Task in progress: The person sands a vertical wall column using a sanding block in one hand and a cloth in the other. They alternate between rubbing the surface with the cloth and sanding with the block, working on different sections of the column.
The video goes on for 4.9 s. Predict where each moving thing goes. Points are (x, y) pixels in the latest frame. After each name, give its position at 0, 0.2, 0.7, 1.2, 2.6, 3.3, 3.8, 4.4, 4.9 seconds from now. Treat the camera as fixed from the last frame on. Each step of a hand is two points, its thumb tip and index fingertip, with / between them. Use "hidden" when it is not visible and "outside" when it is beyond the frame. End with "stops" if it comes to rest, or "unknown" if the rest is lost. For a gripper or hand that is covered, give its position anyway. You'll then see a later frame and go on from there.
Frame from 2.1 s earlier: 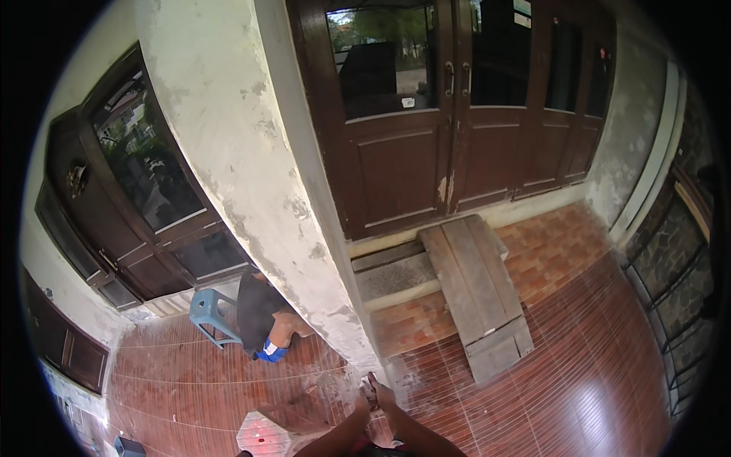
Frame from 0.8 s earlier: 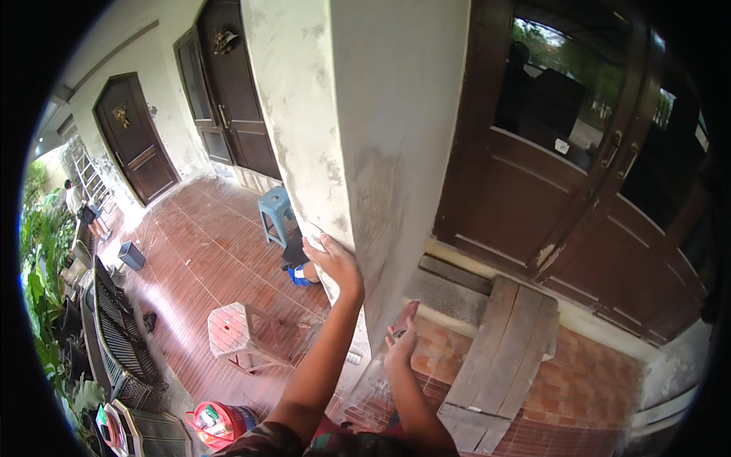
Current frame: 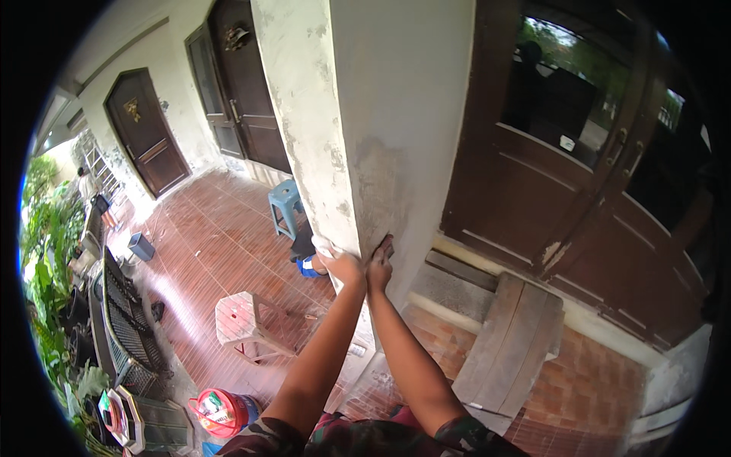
dark sanding block: (383, 246) (381, 227) (380, 244) (391, 202) (302, 47) (303, 40) (297, 41) (380, 235) (365, 403)
white cloth: (326, 247) (330, 249) (321, 214) (347, 156) (374, 143) (359, 151) (345, 139) (282, 36) (369, 82)
left hand: (329, 245)/(314, 244) (332, 244)/(321, 242) (315, 210)/(325, 209) (336, 157)/(349, 157) (370, 136)/(379, 142) (352, 150)/(362, 151) (336, 142)/(347, 144) (286, 38)/(281, 23) (349, 95)/(371, 81)
right hand: (382, 245)/(386, 242) (382, 227)/(382, 223) (373, 252)/(385, 239) (375, 213)/(396, 198) (309, 73)/(295, 42) (309, 64)/(295, 31) (303, 67)/(289, 33) (363, 251)/(376, 233) (362, 398)/(376, 394)

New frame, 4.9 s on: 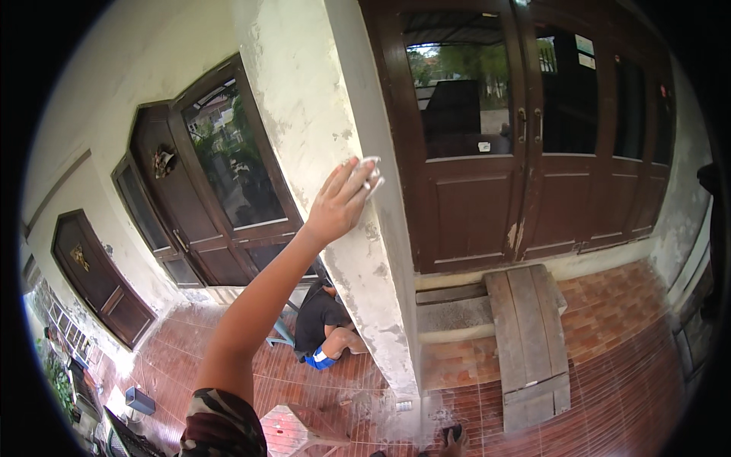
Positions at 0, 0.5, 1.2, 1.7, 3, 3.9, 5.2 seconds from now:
dark sanding block: (452, 435) (497, 447) outside outside outside outside (381, 197)
white cloth: (371, 175) (324, 130) (348, 140) (353, 161) (345, 177) (402, 248) (350, 171)
left hand: (356, 189)/(375, 173) (342, 161)/(350, 138) (348, 164)/(358, 149) (348, 177)/(353, 168) (338, 183)/(354, 165) (390, 261)/(406, 249) (345, 192)/(356, 172)
right hand: (447, 433)/(456, 423) (491, 444)/(497, 436) outside outside outside outside (369, 207)/(388, 177)

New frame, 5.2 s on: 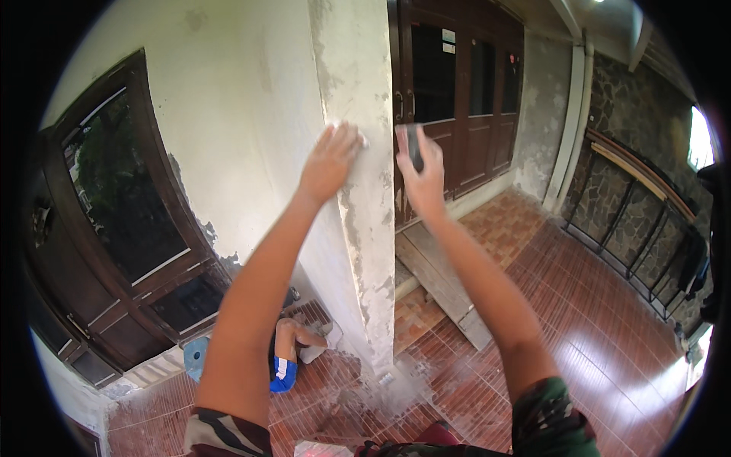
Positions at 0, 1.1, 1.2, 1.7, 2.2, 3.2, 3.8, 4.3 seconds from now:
dark sanding block: (410, 147) (342, 75) (347, 63) (342, 63) (353, 65) (360, 102) (349, 117) (350, 117)
white cloth: (352, 136) (339, 138) (339, 132) (373, 165) (372, 166) (363, 162) (340, 148) (359, 150)
left hand: (346, 157)/(359, 137) (346, 158)/(345, 133) (348, 147)/(342, 124) (376, 168)/(366, 152) (365, 187)/(379, 160) (360, 186)/(375, 163) (345, 149)/(350, 122) (341, 142)/(357, 100)
right hand: (399, 158)/(415, 131) (348, 95)/(336, 74) (349, 84)/(340, 62) (345, 86)/(336, 60) (352, 84)/(346, 59) (359, 123)/(374, 85) (347, 146)/(353, 120) (350, 147)/(364, 124)

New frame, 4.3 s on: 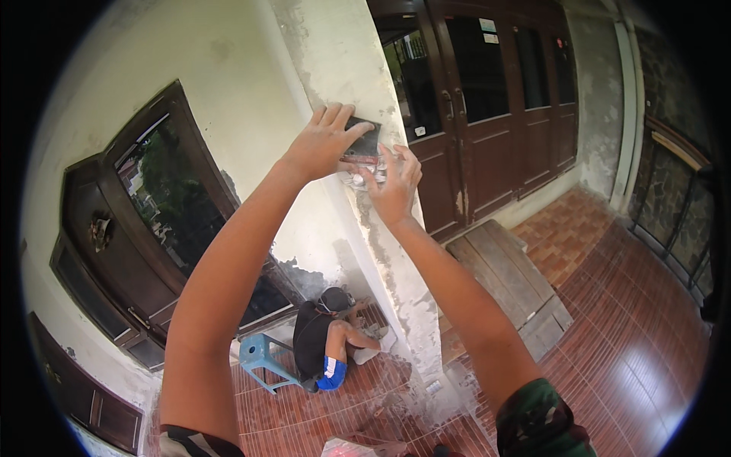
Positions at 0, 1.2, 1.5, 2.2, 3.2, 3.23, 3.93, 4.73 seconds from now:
dark sanding block: (360, 141) (370, 104) (370, 104) (367, 104) stops
white cloth: (375, 171) (398, 191) (410, 136) (391, 178) (411, 229) (409, 231) (397, 200) (420, 201)
left hand: (354, 166)/(365, 122) (379, 122)/(380, 99) (380, 122)/(380, 98) (376, 121)/(375, 97) (374, 118)/(373, 98) stops
right hand: (366, 169)/(377, 145) (386, 190)/(406, 178) (400, 137)/(421, 125) (375, 184)/(395, 170) (399, 230)/(413, 222) (396, 232)/(410, 222) (389, 203)/(405, 189) (407, 207)/(423, 196)

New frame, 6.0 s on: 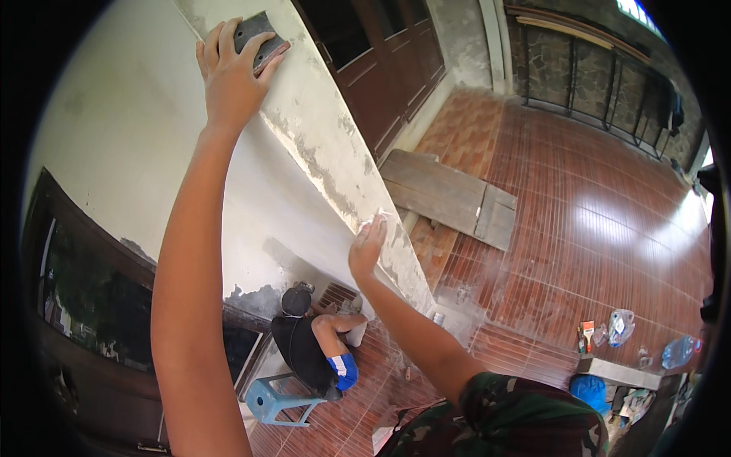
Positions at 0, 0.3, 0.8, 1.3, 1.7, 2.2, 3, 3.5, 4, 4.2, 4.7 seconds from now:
dark sanding block: (258, 42) (258, 44) (254, 44) (258, 51) (256, 48) (353, 169) (384, 238) (381, 271) (442, 345) (460, 352) (463, 331)
white cloth: (377, 223) (374, 172) (394, 238) (393, 209) (391, 254) (395, 221) (406, 247) (399, 316) (449, 330) (454, 331) (466, 320)
left hand: (278, 54)/(271, 33) (281, 52)/(275, 31) (275, 51)/(270, 31) (269, 57)/(263, 35) (274, 53)/(268, 29) (359, 188)/(358, 166) (388, 262)/(389, 238) (393, 287)/(387, 266) (437, 340)/(438, 336) (455, 350)/(455, 342) (463, 332)/(451, 340)
right hand: (364, 222)/(379, 211) (363, 181)/(376, 168) (387, 237)/(396, 230) (386, 214)/(395, 205) (389, 252)/(397, 248) (386, 216)/(396, 214) (402, 252)/(408, 244) (398, 302)/(393, 304) (443, 328)/(442, 329) (450, 340)/(452, 337) (458, 326)/(457, 327)

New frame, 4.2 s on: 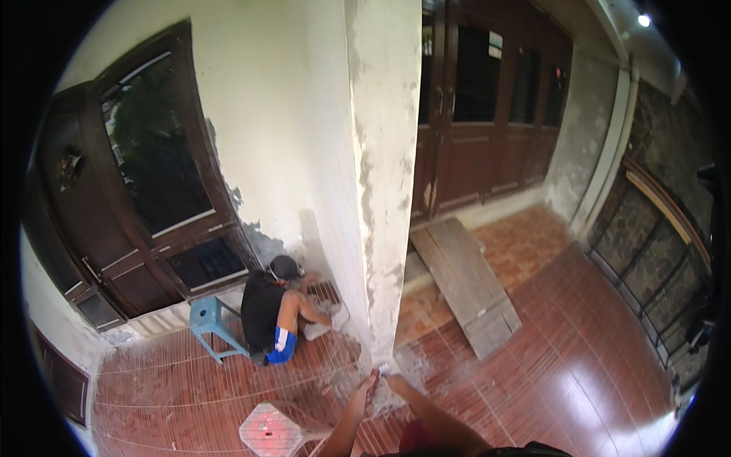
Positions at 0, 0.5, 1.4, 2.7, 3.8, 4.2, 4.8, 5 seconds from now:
dark sanding block: (373, 382) (392, 375) (392, 394) (370, 378) (345, 328) (341, 308) (335, 282) hidden
white cloth: (386, 371) (401, 370) (373, 390) (351, 374) (315, 348) (300, 326) (280, 296) hidden
left hand: (371, 375)/(377, 373) (390, 374)/(377, 374) (373, 390)/(381, 393) (351, 371)/(346, 373) (301, 340)/(310, 341) (294, 303)/(294, 309) (290, 291)/(290, 296) (299, 283)/(297, 288)
right hand: (377, 375)/(380, 375) (391, 368)/(391, 370) (385, 384)/(384, 391) (361, 365)/(360, 372) (335, 317)/(337, 326) (319, 287)/(322, 296) (329, 276)/(334, 280) (333, 270)/(337, 273)

